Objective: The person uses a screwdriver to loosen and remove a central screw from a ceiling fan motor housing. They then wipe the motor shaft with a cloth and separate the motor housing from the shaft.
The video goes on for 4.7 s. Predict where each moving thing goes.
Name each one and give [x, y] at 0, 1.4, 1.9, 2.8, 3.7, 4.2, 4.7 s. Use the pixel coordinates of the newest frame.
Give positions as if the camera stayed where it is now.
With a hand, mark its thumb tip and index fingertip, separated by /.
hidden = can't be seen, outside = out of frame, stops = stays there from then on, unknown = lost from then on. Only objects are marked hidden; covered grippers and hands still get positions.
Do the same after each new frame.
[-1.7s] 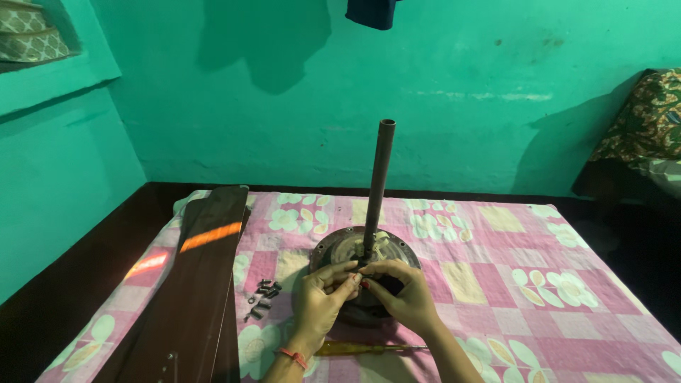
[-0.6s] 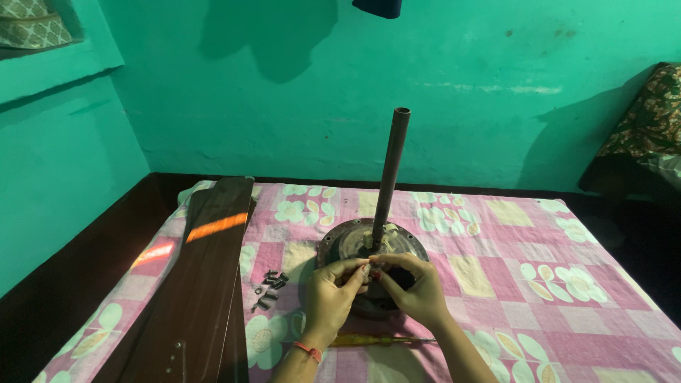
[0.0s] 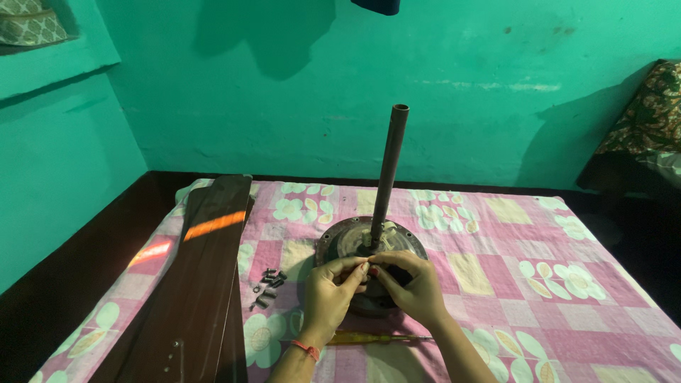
small dark screw: [368, 263] [368, 261] [368, 259] [368, 260] [364, 259] [292, 254] [265, 294]
small metal washer: [370, 260] [371, 257] [371, 256] [371, 258] [376, 257] [359, 259] [313, 286]
left hand: [363, 266]/[369, 259] [365, 265]/[370, 257] [365, 265]/[369, 257] [365, 263]/[368, 256] [360, 262]/[364, 255] [286, 255]/[285, 251] [257, 294]/[259, 290]
right hand: [377, 272]/[373, 257] [377, 274]/[377, 259] [378, 272]/[376, 254] [378, 273]/[376, 257] [384, 271]/[380, 260] [370, 268]/[362, 259] [323, 292]/[316, 284]

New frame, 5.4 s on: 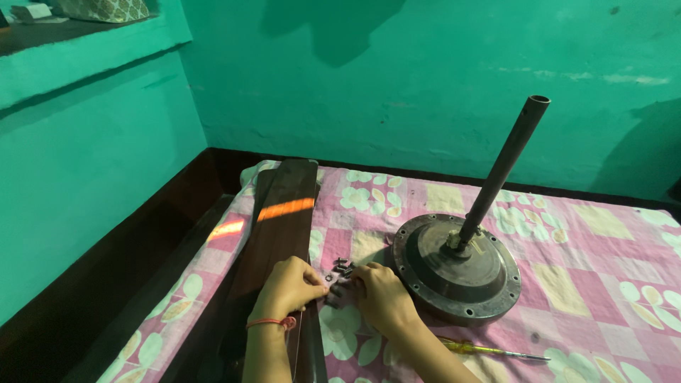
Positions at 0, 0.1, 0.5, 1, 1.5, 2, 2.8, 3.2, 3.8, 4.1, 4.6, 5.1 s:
left hand: [324, 290]/[322, 287] [325, 293]/[318, 290] [324, 292]/[318, 293] [244, 237]/[231, 231] [305, 236]/[301, 242] [409, 257]/[400, 247] [412, 263]/[404, 245] [410, 273]/[396, 255] [409, 260]/[398, 243] [408, 262]/[398, 244] [407, 270]/[399, 253] [405, 262]/[394, 244]
right hand: [357, 282]/[354, 279] [359, 286]/[352, 277] [364, 294]/[354, 276] [362, 284]/[356, 275] [368, 298]/[362, 274] [471, 295]/[471, 277] [515, 277]/[511, 271] [519, 277]/[502, 276] [516, 286]/[517, 273] [516, 284]/[515, 270] [517, 280]/[512, 270] [514, 287]/[517, 268]

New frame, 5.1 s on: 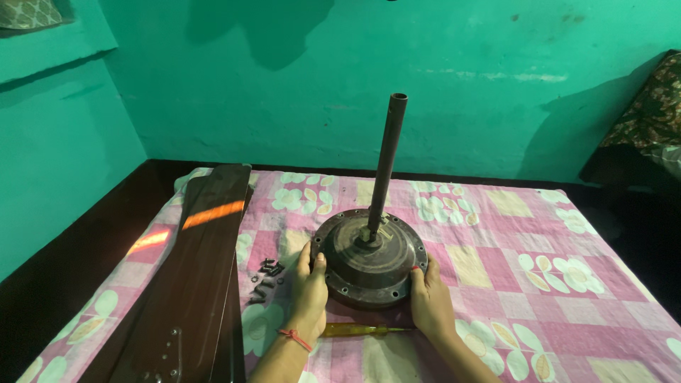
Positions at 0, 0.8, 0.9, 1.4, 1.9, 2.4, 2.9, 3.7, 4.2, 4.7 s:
left hand: [321, 254]/[313, 239] [326, 266]/[312, 256] [325, 265]/[311, 258] [329, 271]/[311, 264] [320, 265]/[304, 257] [318, 260]/[305, 253] [312, 256]/[305, 249] [317, 271]/[301, 261] [319, 268]/[300, 261] [313, 269]/[298, 254]
right hand: [418, 267]/[424, 251] [423, 261]/[417, 250] [423, 257]/[423, 247] [422, 259]/[412, 257] [415, 260]/[421, 247] [411, 258]/[409, 252] [410, 261]/[410, 251] [414, 258]/[415, 246] [419, 257]/[412, 250] [402, 262]/[404, 249]

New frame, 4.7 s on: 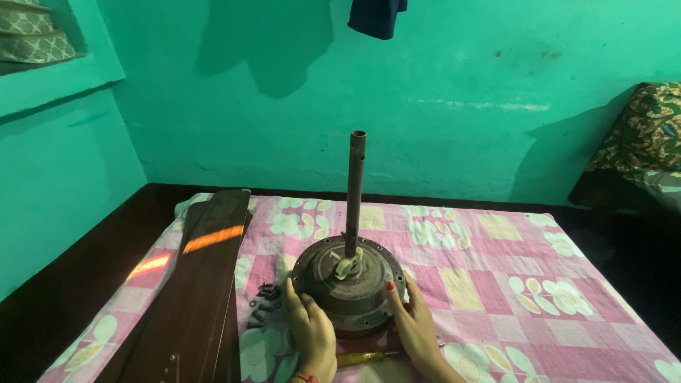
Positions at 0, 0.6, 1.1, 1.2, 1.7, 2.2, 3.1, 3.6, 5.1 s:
yellow-handled screwdriver: [367, 357] [367, 357] [377, 373] [376, 363] [450, 285] [413, 300] [412, 318] [411, 319] [409, 324]
left hand: [304, 295]/[290, 279] [309, 293]/[286, 270] [303, 286]/[305, 267] [304, 287]/[305, 266] [355, 289]/[332, 256] [353, 265]/[342, 247] [351, 268]/[352, 254] stops
right hand: [390, 288]/[393, 275] [387, 296]/[405, 312] outside/[362, 364] [378, 378]/[354, 371] [474, 314]/[493, 312] [427, 330]/[426, 302] [422, 341]/[422, 319] [420, 341]/[422, 321] [414, 346]/[415, 322]

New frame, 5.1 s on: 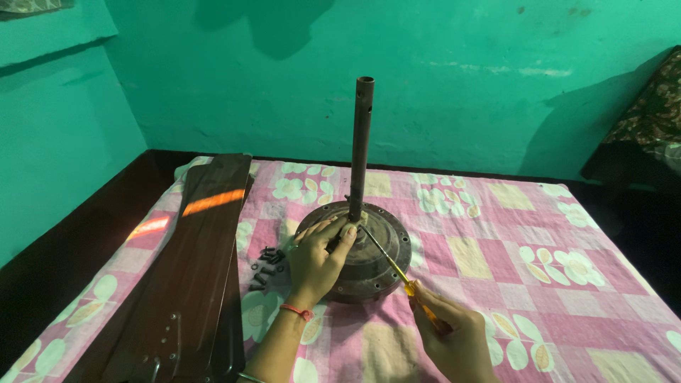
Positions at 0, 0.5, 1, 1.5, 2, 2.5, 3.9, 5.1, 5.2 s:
right hand: [414, 308]/[417, 286] [422, 306]/[419, 283] [421, 305]/[419, 282] [420, 308]/[413, 281] [440, 299]/[423, 283] [432, 298]/[420, 288] [426, 308]/[426, 286] [432, 299]/[418, 294] [427, 302]/[415, 298]

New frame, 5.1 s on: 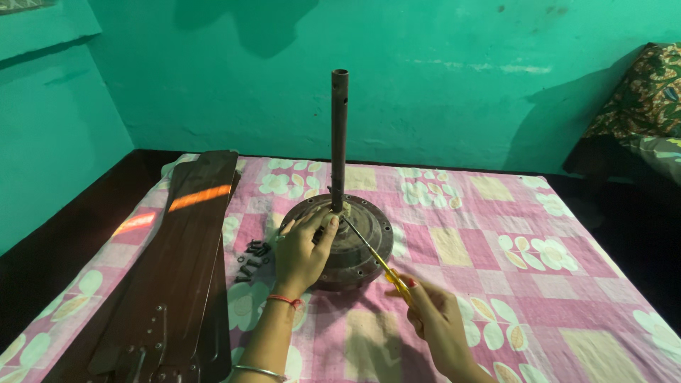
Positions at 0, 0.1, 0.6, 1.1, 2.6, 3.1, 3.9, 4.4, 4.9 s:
yellow-handled screwdriver: [392, 276] [391, 276] [392, 274] [395, 274] [402, 261] [404, 264] stops
right hand: [411, 285]/[399, 281] [407, 289]/[397, 285] [404, 295]/[401, 281] [404, 292]/[402, 271] [408, 278]/[413, 262] [411, 279]/[416, 259] [416, 280]/[415, 272] [413, 276]/[414, 261] [410, 284]/[417, 273]

